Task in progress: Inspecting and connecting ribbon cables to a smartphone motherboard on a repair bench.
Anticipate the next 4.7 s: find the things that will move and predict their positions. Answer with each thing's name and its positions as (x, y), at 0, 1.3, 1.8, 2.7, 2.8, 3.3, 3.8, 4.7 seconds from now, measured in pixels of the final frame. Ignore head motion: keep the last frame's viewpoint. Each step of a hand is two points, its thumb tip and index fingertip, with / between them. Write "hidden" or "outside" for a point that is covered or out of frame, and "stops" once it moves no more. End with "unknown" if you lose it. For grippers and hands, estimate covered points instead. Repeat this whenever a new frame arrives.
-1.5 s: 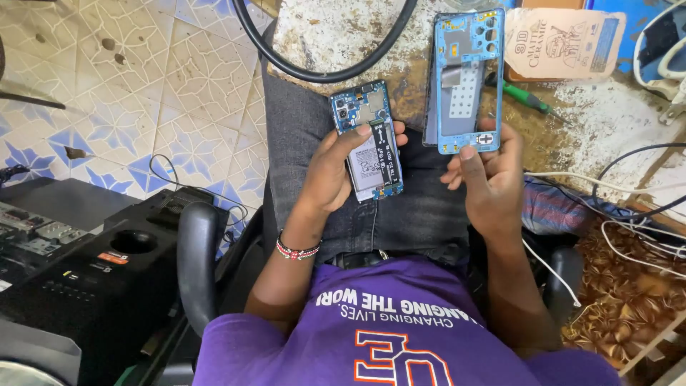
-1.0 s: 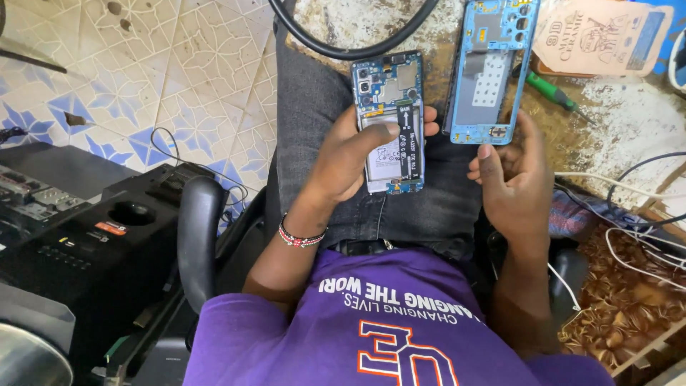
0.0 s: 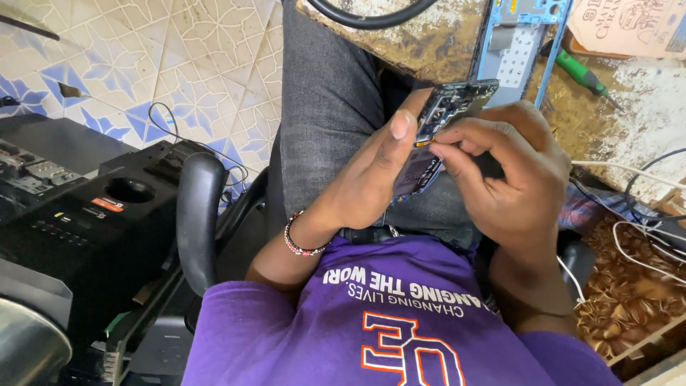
opened smartphone with exposed motherboard: (442, 134) (403, 102) (433, 93) (453, 109) (458, 108) (422, 91) (419, 88) (418, 94)
left hand: (406, 114)/(466, 98) (405, 115)/(424, 74) (435, 151)/(442, 67) (396, 169)/(400, 119) (393, 177)/(385, 114) (375, 73)/(448, 65) (373, 72)/(440, 65) (373, 76)/(448, 64)
right hand: (430, 140)/(445, 134) (450, 185)/(421, 172) (459, 182)/(431, 167) (458, 181)/(432, 172) (458, 181)/(430, 181) (432, 184)/(479, 150) (452, 153)/(463, 140) (436, 167)/(453, 150)

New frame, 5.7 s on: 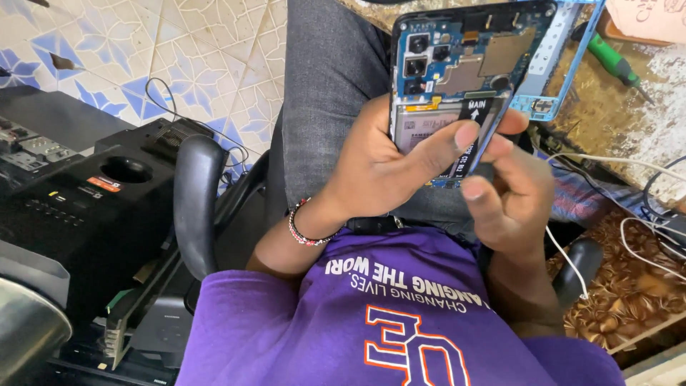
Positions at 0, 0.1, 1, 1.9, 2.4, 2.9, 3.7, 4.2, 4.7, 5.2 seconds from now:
opened smartphone with exposed motherboard: (456, 105) (463, 108) (497, 116) (485, 111) (488, 112) (493, 115) (493, 125) (505, 138) (510, 139) (518, 133)
left hand: (473, 134)/(505, 125) (479, 137)/(501, 143) (488, 147)/(505, 93) (477, 126)/(496, 88) (467, 122)/(497, 92) (497, 143)/(499, 110) (492, 151)/(496, 152) (501, 159)/(513, 148) (479, 137)/(511, 134) (486, 159)/(507, 115)
right hand: (473, 182)/(459, 145) (512, 164)/(505, 134) (558, 154)/(556, 126) (528, 127)/(546, 118) (504, 124)/(521, 112) (504, 112)/(524, 123) (522, 149)/(578, 118) (548, 129)/(557, 121) (557, 144)/(557, 95) (506, 151)/(517, 104)

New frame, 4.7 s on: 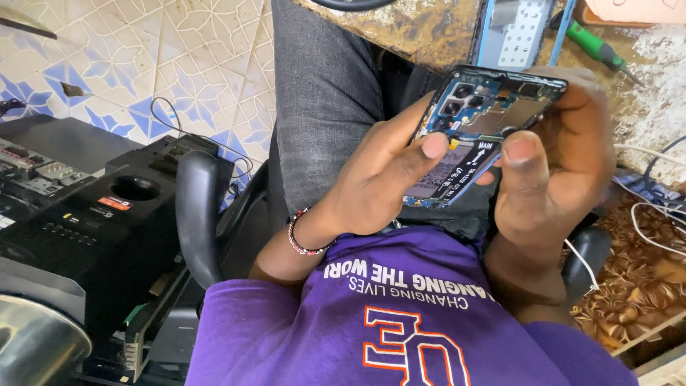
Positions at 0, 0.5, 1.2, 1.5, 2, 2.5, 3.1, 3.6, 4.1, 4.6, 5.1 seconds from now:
opened smartphone with exposed motherboard: (478, 135) (487, 129) (502, 138) (503, 136) (489, 134) (448, 111) (405, 140) (409, 141) (417, 129) (413, 113) (426, 88)
left hand: (441, 137)/(481, 130) (451, 157)/(478, 112) (460, 173)/(485, 123) (464, 168)/(486, 125) (467, 153)/(467, 137) (425, 114)/(447, 96) (298, 116)/(452, 16) (327, 143)/outside (358, 121)/outside (393, 92)/outside (467, 46)/outside
right hand: (521, 138)/(525, 88) (475, 147)/(489, 100) (481, 149)/(506, 115) (483, 146)/(510, 124) (485, 148)/(504, 92) (467, 159)/(484, 73) (449, 195)/(406, 196) (450, 189)/(422, 158) (457, 181)/(418, 187) (474, 140)/(434, 141) (471, 105)/(465, 102)

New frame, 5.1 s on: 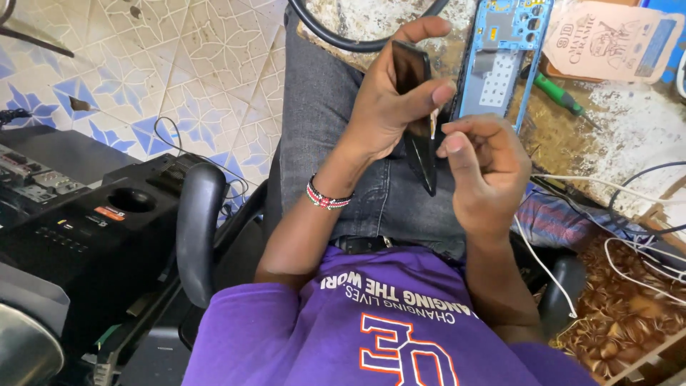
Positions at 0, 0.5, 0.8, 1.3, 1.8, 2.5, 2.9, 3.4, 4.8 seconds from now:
opened smartphone with exposed motherboard: (418, 118) (420, 133) (418, 134) (419, 136) (419, 136) (389, 132) (389, 133) (413, 142) (415, 138)
left hand: (451, 87)/(448, 30) (463, 128)/(458, 62) (460, 131)/(446, 76) (459, 131)/(439, 82) (456, 137)/(431, 87) (396, 176)/(408, 110) (391, 178)/(406, 109) (443, 144)/(427, 92) (446, 132)/(419, 97)
right hand: (454, 133)/(450, 132) (444, 159)/(447, 159) (440, 162)/(445, 160) (441, 161)/(447, 160) (441, 163)/(447, 159) (402, 189)/(409, 185) (400, 187)/(410, 185) (430, 167)/(442, 170) (436, 162)/(449, 162)

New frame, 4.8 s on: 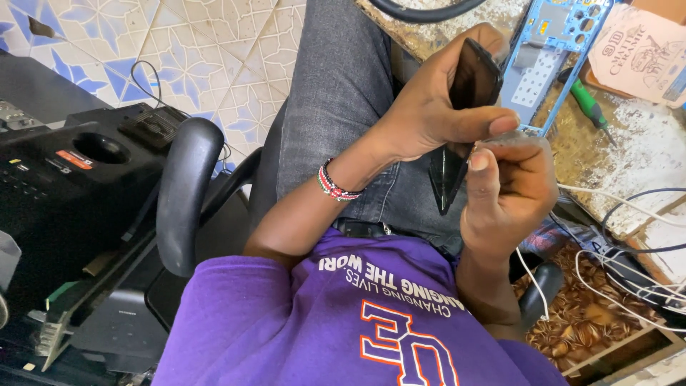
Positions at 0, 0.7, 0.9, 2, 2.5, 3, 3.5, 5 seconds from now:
left hand: (516, 122)/(485, 79) (521, 121)/(482, 84) (523, 119)/(481, 83) (524, 116)/(481, 83) (526, 115)/(478, 85) (525, 116)/(478, 87) (525, 116)/(479, 86) (526, 105)/(480, 81)
right hand: (482, 154)/(486, 156) (490, 154)/(491, 154) (490, 152)/(491, 152) (491, 152)/(491, 152) (493, 152)/(493, 152) (493, 153)/(490, 155) (493, 153)/(493, 153) (498, 146)/(494, 147)

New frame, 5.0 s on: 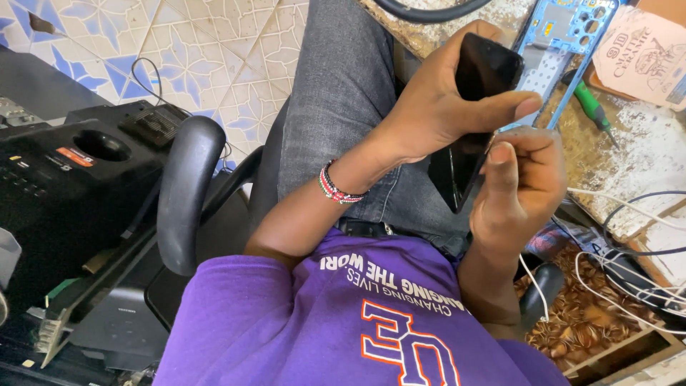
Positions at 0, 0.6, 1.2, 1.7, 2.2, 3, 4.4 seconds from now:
opened smartphone with exposed motherboard: (475, 121) (467, 113) (471, 114) (428, 122) (451, 107) (461, 109) (458, 135)
left hand: (532, 106)/(485, 81) (527, 89)/(480, 64) (532, 89)/(486, 60) (412, 103)/(508, 37) (403, 17)/(536, 54) (412, 27)/(550, 46) (455, 56)/(510, 34)
right hand: (502, 147)/(498, 147) (472, 147)/(429, 163) (450, 155)/(431, 140) (439, 185)/(408, 177) (463, 191)/(433, 169) (458, 188)/(435, 167) (463, 190)/(431, 179)

